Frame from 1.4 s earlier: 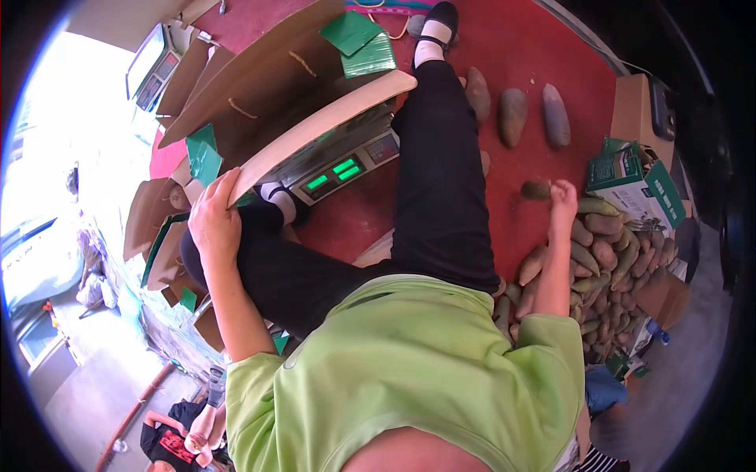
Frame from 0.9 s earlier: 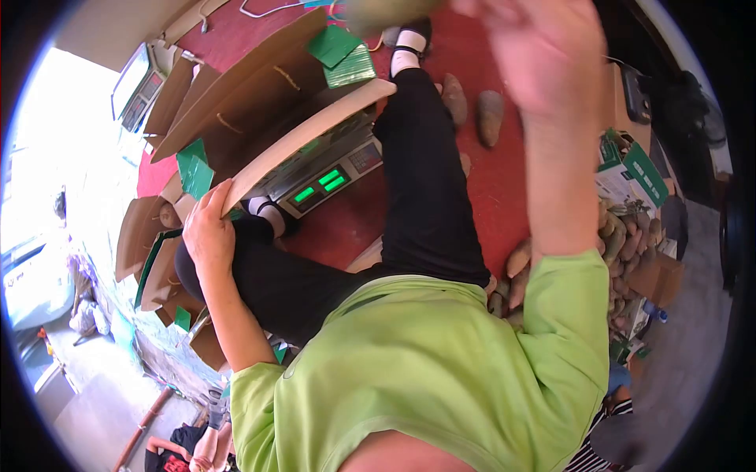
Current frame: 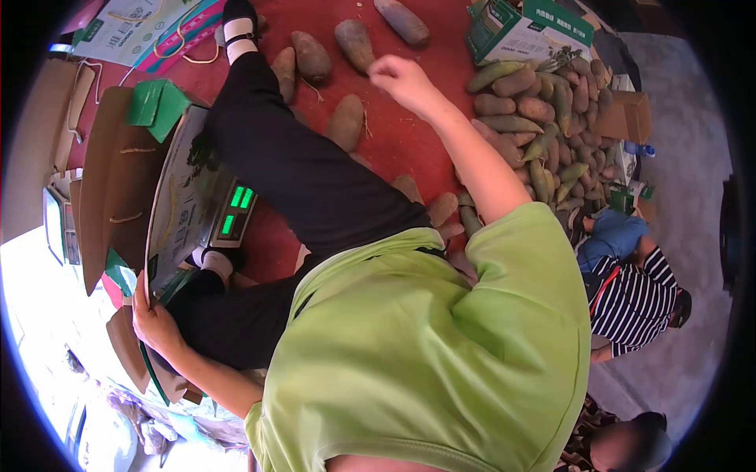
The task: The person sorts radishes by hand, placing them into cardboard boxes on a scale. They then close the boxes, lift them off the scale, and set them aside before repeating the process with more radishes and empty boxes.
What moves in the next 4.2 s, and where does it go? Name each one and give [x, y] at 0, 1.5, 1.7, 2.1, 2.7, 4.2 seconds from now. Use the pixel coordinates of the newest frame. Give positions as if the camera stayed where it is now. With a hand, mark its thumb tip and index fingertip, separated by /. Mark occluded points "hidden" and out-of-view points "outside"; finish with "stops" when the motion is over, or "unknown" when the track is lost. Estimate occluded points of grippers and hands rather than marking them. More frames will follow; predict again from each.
open cardboard radish box with rope handles: [148, 195] [134, 207] [133, 206] [141, 220] [148, 192] [137, 193]
plump brown radish: hidden [361, 75] [220, 25] [100, 212] hidden hidden
long brown radish: hidden hidden hidden hidden [374, 137] [372, 103]
right hand: [373, 81]/[371, 77] [363, 87]/[378, 41] [237, 44]/outside [116, 206]/[80, 194] [365, 95]/[366, 82] [373, 120]/[380, 108]

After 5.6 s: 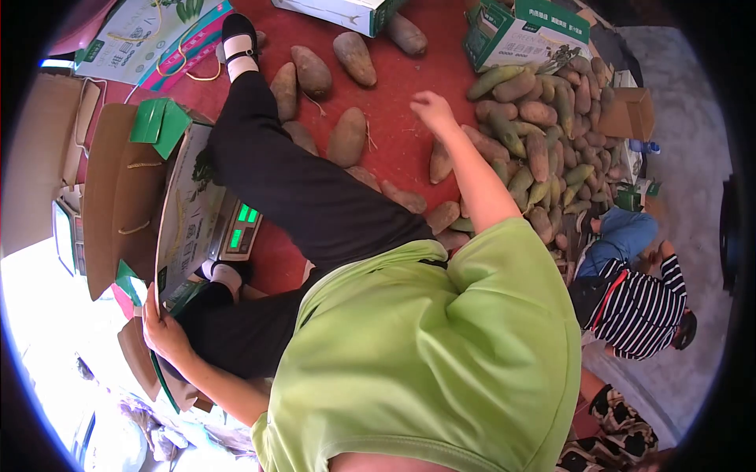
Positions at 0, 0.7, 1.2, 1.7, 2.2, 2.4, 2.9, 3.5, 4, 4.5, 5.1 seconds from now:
open cardboard radish box with rope handles: [156, 206] [157, 202] [153, 202] [146, 207] [143, 214] [143, 216] [150, 227] [157, 199] [155, 199] [154, 197] [156, 189]
stubby brown radish: [439, 160] [413, 146] [373, 133] [367, 132] [275, 58] [78, 115] [115, 217] hidden hidden hidden hidden
curved green radish: hidden hidden hidden hidden [353, 194] [353, 194] [353, 194] [353, 194] [431, 160] [404, 135] [390, 138]
right hand: [411, 105]/[415, 99] [417, 147]/[439, 137] [363, 142]/[388, 129] [362, 143]/[378, 135] [304, 73]/[315, 39] [162, 96]/[158, 36] [129, 195]/[111, 187] [401, 120]/[403, 106] [418, 173]/[428, 178] [401, 151]/[407, 148] [358, 69]/[373, 61]

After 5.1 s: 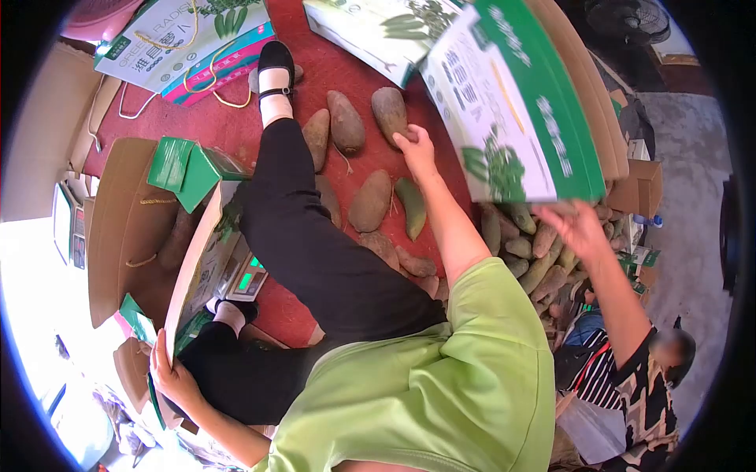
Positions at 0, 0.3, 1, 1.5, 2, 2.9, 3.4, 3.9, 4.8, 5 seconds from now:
open cardboard radish box with rope handles: [175, 236] [177, 235] [183, 237] [179, 235] [178, 237] [178, 239] [173, 244] [171, 247] [168, 247] [169, 276]
curved green radish: [411, 206] [411, 206] [411, 206] [411, 206] [411, 206] [411, 206] [411, 206] [413, 200] [223, 149] [96, 278]
purplish radish with pale tip: [444, 96] [444, 96] [441, 98] [442, 106] [445, 119] stops
white and green radish gift box: [378, 35] [378, 35] [378, 35] [378, 35] [350, 37] [358, 54] stops
left hand: [169, 364]/[159, 332] [168, 361]/[159, 331] [161, 356]/[154, 329] [162, 358]/[153, 328] [163, 359]/[153, 328] [163, 351]/[157, 331] [164, 354]/[158, 333] [164, 354]/[157, 333] [168, 363]/[160, 333] [168, 361]/[161, 333]
right hand: [397, 136]/[411, 127] [411, 135]/[423, 131] [433, 107]/[460, 93] [434, 128]/[459, 120] [382, 71]/[396, 59] [436, 201]/[440, 192] [425, 268]/[439, 259] [406, 217]/[427, 205] [267, 184]/[250, 116] [141, 251]/[104, 224]

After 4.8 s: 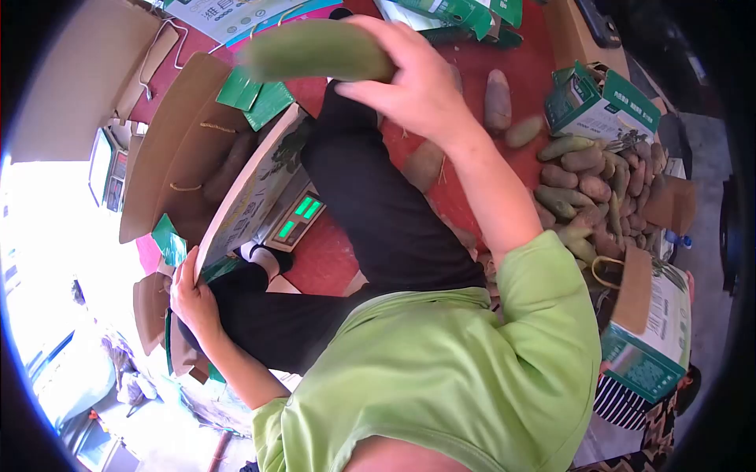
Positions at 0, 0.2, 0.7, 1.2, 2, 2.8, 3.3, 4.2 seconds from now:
open cardboard radish box with rope handles: [222, 165] [217, 193] [226, 165] [225, 164] [229, 163] [227, 165] [221, 169] [215, 162]
curved green radish: [319, 51] [157, 140] [241, 123] hidden hidden hidden hidden hidden
green radish with thin root: [523, 131] [523, 131] [523, 131] [523, 131] [523, 131] [523, 131] [514, 54] [498, 177]
right hand: [352, 88]/[351, 27] [214, 123]/[187, 88] [299, 105]/[293, 83] [469, 171]/[470, 165] [510, 179]/[513, 174] [514, 121]/[520, 124] [511, 105]/[515, 108] [483, 219]/[487, 227]

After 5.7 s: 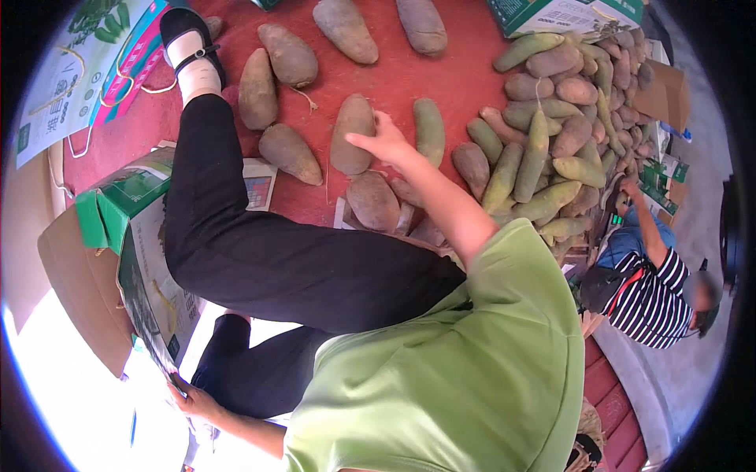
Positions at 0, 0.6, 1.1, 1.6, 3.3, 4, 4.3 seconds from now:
open cardboard radish box with rope handles: [124, 271] [130, 274] [123, 276] [127, 264] hidden hidden [143, 266]
purplish radish with pale tip: [421, 24] [421, 24] [421, 24] [421, 24] [421, 24] [421, 24] [410, 8]
oval tan radish: [352, 135] [335, 162] stops
tapered grey-brown radish: hidden [435, 229] [435, 229] [444, 218] outside stops
right hand: [349, 142]/[376, 115] [381, 152]/[387, 143] [436, 215]/[449, 203] [449, 219]/[457, 193] [450, 7]/outside [430, 5]/outside [397, 30]/[437, 12]

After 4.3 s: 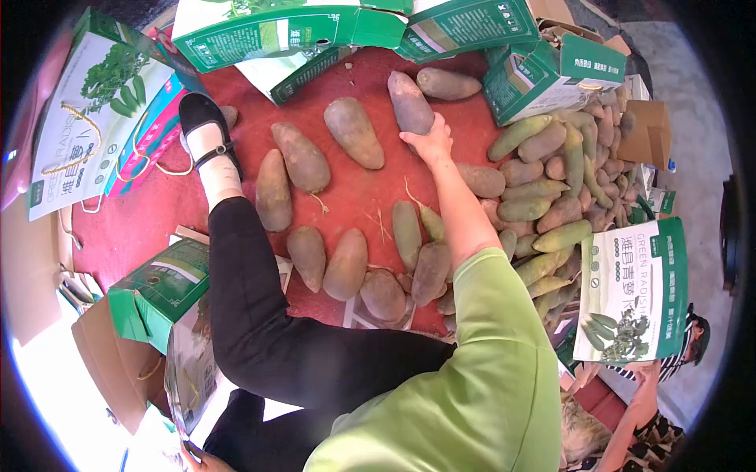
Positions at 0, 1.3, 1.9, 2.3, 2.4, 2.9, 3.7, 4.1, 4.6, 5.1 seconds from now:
open cardboard radish box with rope handles: [163, 342] [164, 348] [164, 364] [164, 372] [159, 375] [162, 405] [181, 426] [166, 392] [163, 381] [179, 402]
purplish radish with pale tip: [411, 106] [394, 120] stops
yellow-green radish: hidden [502, 267] [502, 267] [502, 267] [502, 265] [461, 247] [184, 463] hidden hidden hidden
reddish-brown radish: [430, 274] [430, 274] [430, 274] [430, 274] [430, 274] [430, 274] [430, 274] [430, 274] [428, 277] [415, 266]
left hand: [187, 444]/[178, 442] [193, 444]/[184, 434] [196, 443]/[187, 434] [203, 450]/[190, 437] [204, 453]/[191, 439] [206, 457]/[193, 446] [204, 458]/[192, 447] [201, 450]/[192, 441] [200, 446]/[191, 438] [200, 450]/[194, 444]
right hand: [401, 136]/[437, 113] [403, 228]/[417, 207] [482, 289]/[489, 271] [482, 291]/[477, 282] [481, 289]/[478, 282] [469, 249]/[475, 219] [154, 454]/[137, 440] [365, 265]/[361, 234] [434, 272]/[444, 250] [420, 283]/[429, 253]

